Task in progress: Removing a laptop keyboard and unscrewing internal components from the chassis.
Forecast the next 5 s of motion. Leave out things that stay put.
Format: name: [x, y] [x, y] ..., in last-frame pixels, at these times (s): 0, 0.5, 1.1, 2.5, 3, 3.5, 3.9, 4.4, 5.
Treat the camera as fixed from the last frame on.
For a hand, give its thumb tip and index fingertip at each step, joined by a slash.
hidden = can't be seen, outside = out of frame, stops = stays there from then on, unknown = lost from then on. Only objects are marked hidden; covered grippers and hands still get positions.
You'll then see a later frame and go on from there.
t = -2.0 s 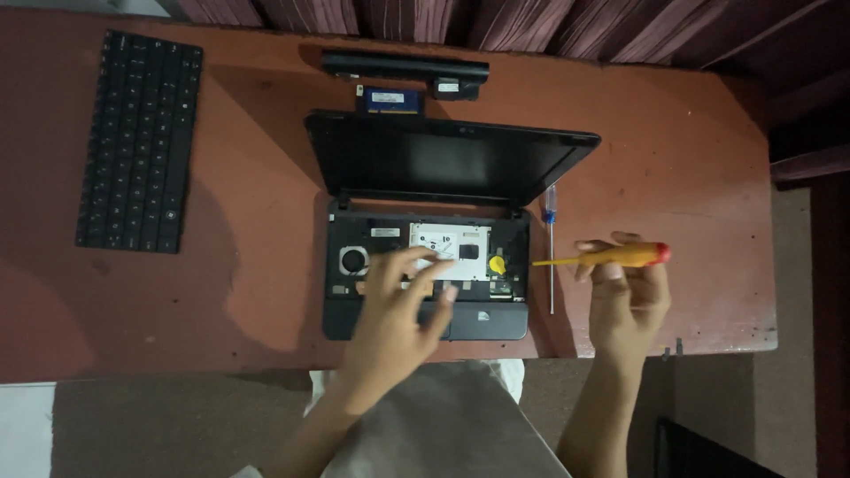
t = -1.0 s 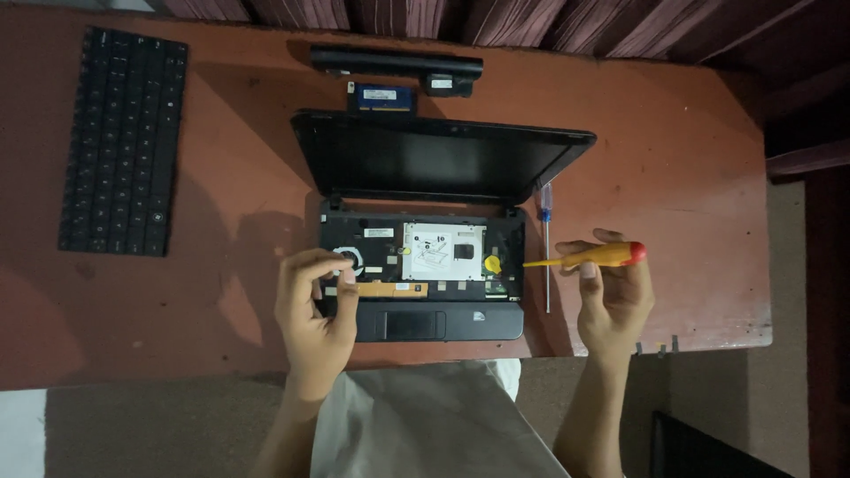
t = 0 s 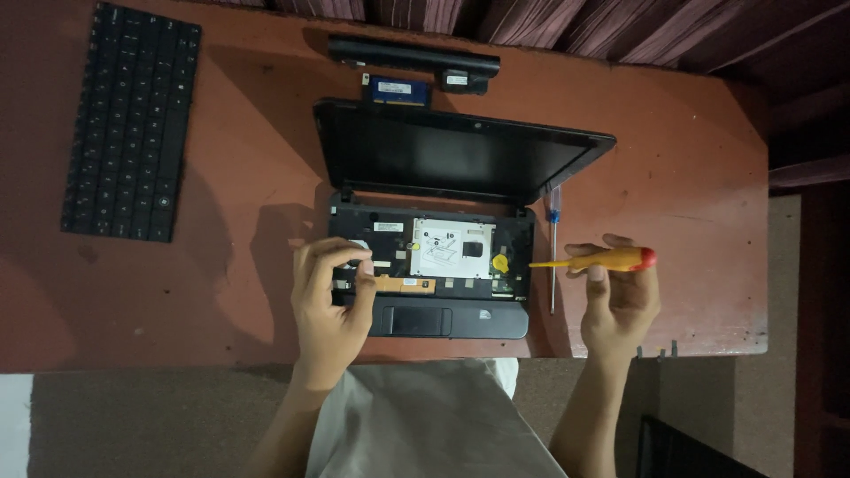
yellow screwdriver with red cap: [603, 260] [590, 281] [594, 272] [566, 286] [616, 276] [615, 278] [604, 284] [614, 281] [566, 290]
left hand: [364, 261]/[372, 257] [365, 260]/[369, 256] [364, 259]/[370, 255] [426, 290]/[432, 280] [235, 95]/[247, 76] [268, 101]/[266, 90] [268, 112]/[278, 93] [233, 96]/[246, 60] [383, 310]/[389, 311]
right hand: [595, 264]/[606, 238] [567, 280]/[595, 278] [592, 274]/[596, 252] [562, 293]/[574, 276] [592, 278]/[599, 279] [603, 264]/[614, 268] [626, 284]/[616, 272] [627, 269]/[623, 270] [550, 283]/[571, 276]

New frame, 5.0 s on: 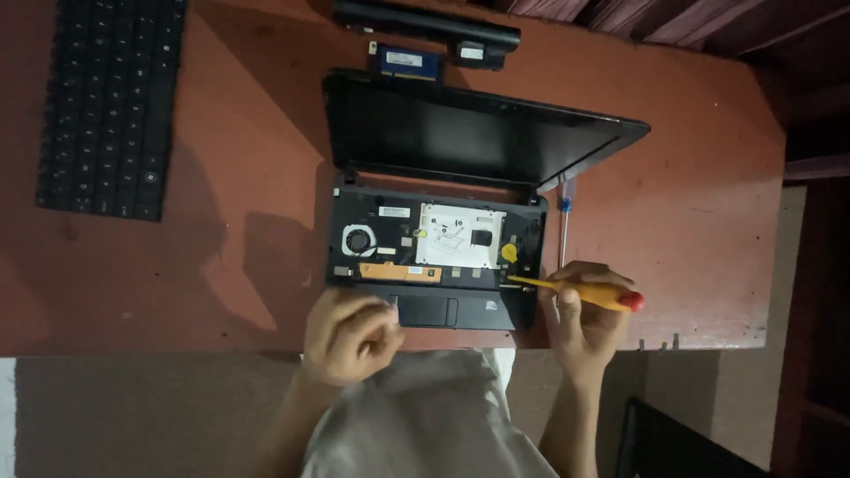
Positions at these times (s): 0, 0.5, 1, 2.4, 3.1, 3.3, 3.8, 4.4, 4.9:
yellow screwdriver with red cap: [587, 292] [589, 283] [551, 277] [556, 291] [556, 290] [551, 283] [549, 277] [558, 283] [597, 291]
left hand: [394, 309]/[401, 311] [391, 293]/[401, 296] [390, 291]/[391, 294] [389, 286]/[388, 278] [389, 286]/[390, 280] [428, 297]/[429, 276] [519, 279]/[527, 276] [502, 286]/[508, 250] [468, 287]/[479, 263]
right hand: [570, 284]/[592, 277] [567, 273]/[587, 271] [526, 283]/[552, 263] [587, 301]/[615, 299] [556, 284]/[613, 305] [576, 301]/[604, 285] [537, 285]/[601, 267] [556, 291]/[564, 259] [589, 286]/[610, 273]

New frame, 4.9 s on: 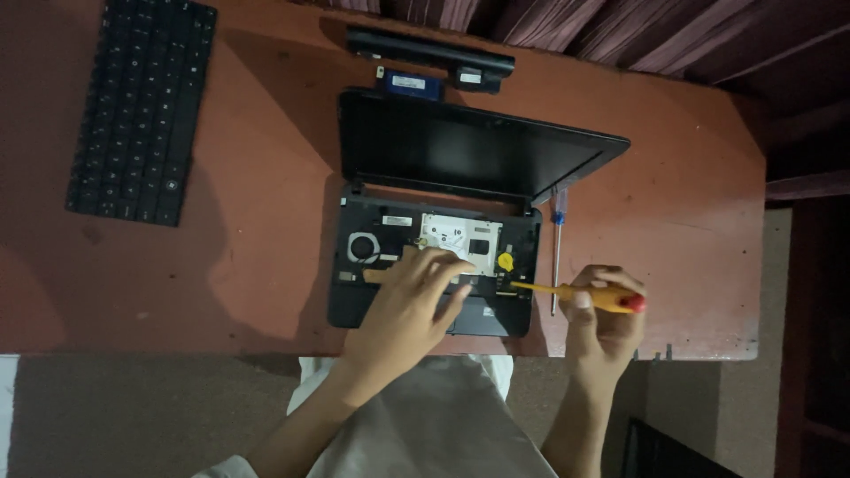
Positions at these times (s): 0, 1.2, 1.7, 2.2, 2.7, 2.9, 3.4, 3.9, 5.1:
yellow screwdriver with red cap: [587, 296] [553, 279] [591, 285] [573, 286] [572, 285] [581, 282] [538, 282] [505, 276] [476, 279]
left hand: [465, 290]/[476, 267] [396, 255]/[404, 246] [280, 97]/[288, 96] [280, 108]/[297, 101] [274, 102]/[290, 92] [266, 93]/[273, 70] [316, 221]/[310, 201] [317, 229]/[321, 226] [335, 234]/[324, 238]
right hand: [579, 291]/[599, 279] [560, 279]/[566, 260] [591, 279]/[606, 269] [582, 286]/[588, 272] [580, 285]/[584, 271] [591, 280]/[593, 273] [515, 286]/[533, 266] [480, 277]/[497, 257] [499, 289]/[514, 283]

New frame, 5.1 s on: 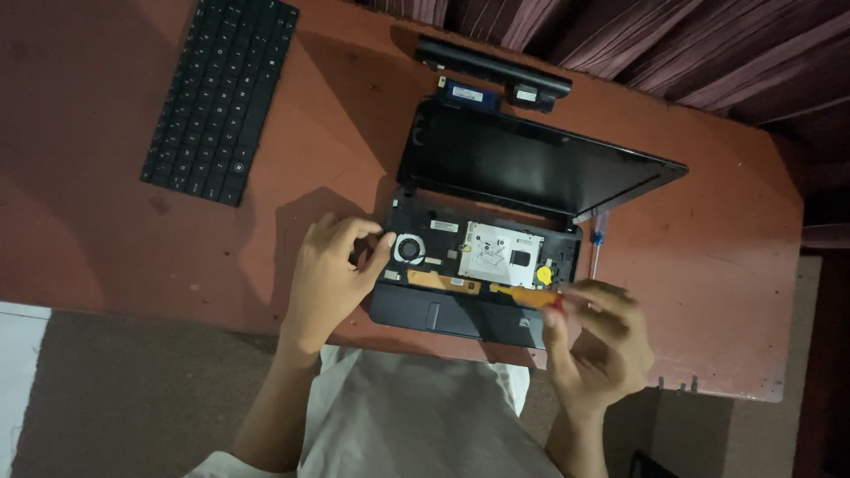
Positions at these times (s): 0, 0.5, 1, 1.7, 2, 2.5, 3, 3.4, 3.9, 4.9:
yellow screwdriver with red cap: [529, 296] [535, 298] [533, 292] [536, 305] [539, 308] [537, 305] [547, 308] [593, 317] [601, 307] [619, 305]
left hand: [389, 238]/[378, 240] [389, 238]/[377, 238] [390, 239]/[378, 238] [390, 241]/[380, 241] [390, 242]/[379, 241] [388, 240]/[379, 240] [456, 301]/[454, 276] [487, 315]/[496, 289] [407, 252]/[409, 239] [346, 115]/[362, 98]
right hand: [551, 308]/[567, 304] [554, 308]/[579, 301] [549, 307]/[574, 307] [546, 316]/[564, 304] [530, 308]/[567, 318] [529, 313]/[555, 306] [527, 313]/[548, 285] [584, 317]/[614, 293] [594, 309]/[620, 293] [618, 305]/[637, 295]

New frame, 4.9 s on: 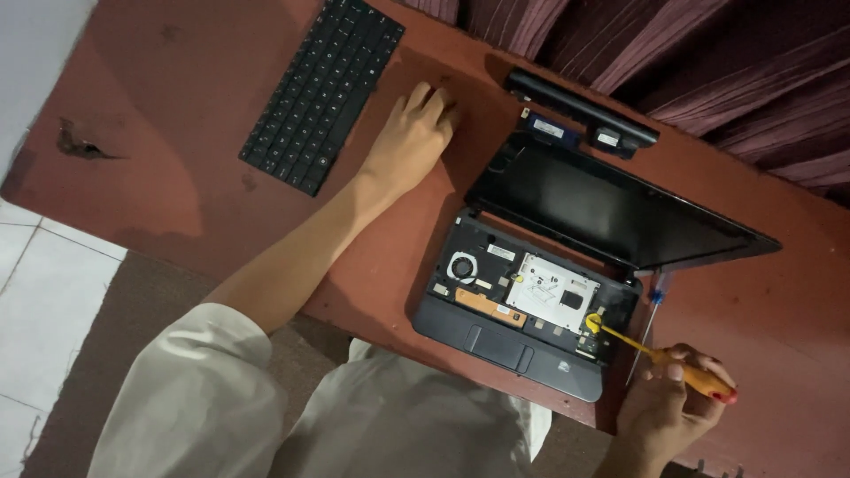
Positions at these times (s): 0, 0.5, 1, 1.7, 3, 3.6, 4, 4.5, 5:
yellow screwdriver with red cap: [675, 366] [684, 374] [591, 322] [550, 292] [509, 287] [518, 281] [514, 280] [525, 289] [526, 281]
left hand: [432, 126]/[451, 113] [428, 104]/[434, 89] [444, 253]/[435, 222] [445, 252]/[442, 240] stops
right hand: [674, 366]/[696, 361] [687, 372]/[707, 364] [588, 322]/[602, 300] [546, 292]/[564, 269] [524, 292]/[522, 283] [519, 280]/[541, 274] [518, 291]/[532, 292] [532, 293]/[544, 286] [524, 291]/[549, 290]

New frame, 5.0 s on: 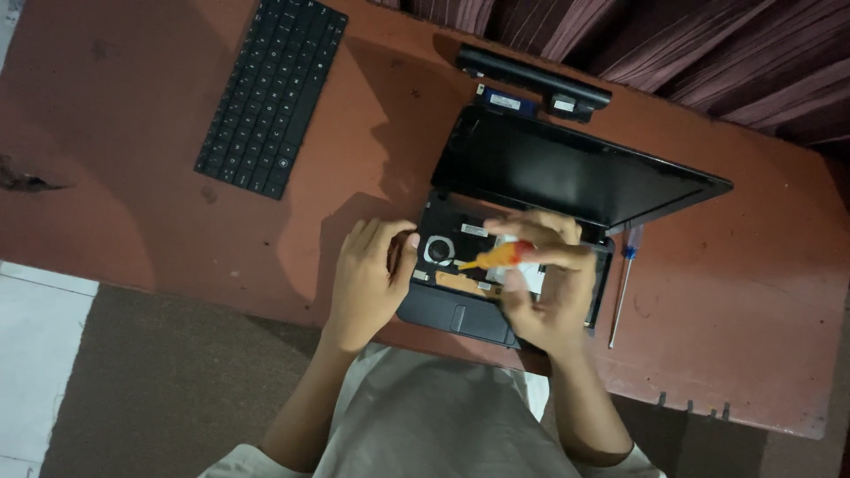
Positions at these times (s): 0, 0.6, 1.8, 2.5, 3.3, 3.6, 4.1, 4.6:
yellow screwdriver with red cap: [497, 256] [507, 272] [508, 262] [481, 275] [494, 248] [530, 242] [512, 247] [517, 246]
left hand: [416, 237]/[413, 232] [408, 235]/[413, 232] [443, 276]/[444, 268] [465, 276]/[446, 275] [425, 259]/[424, 232] [442, 279]/[449, 255] [444, 276]/[450, 269] [446, 275]/[452, 267]
right hand: [496, 267]/[520, 262] [483, 278]/[542, 267] [493, 271]/[528, 242] [453, 290]/[457, 255] [481, 262]/[496, 227] [521, 249]/[540, 220] [504, 256]/[519, 228] [513, 251]/[526, 223]

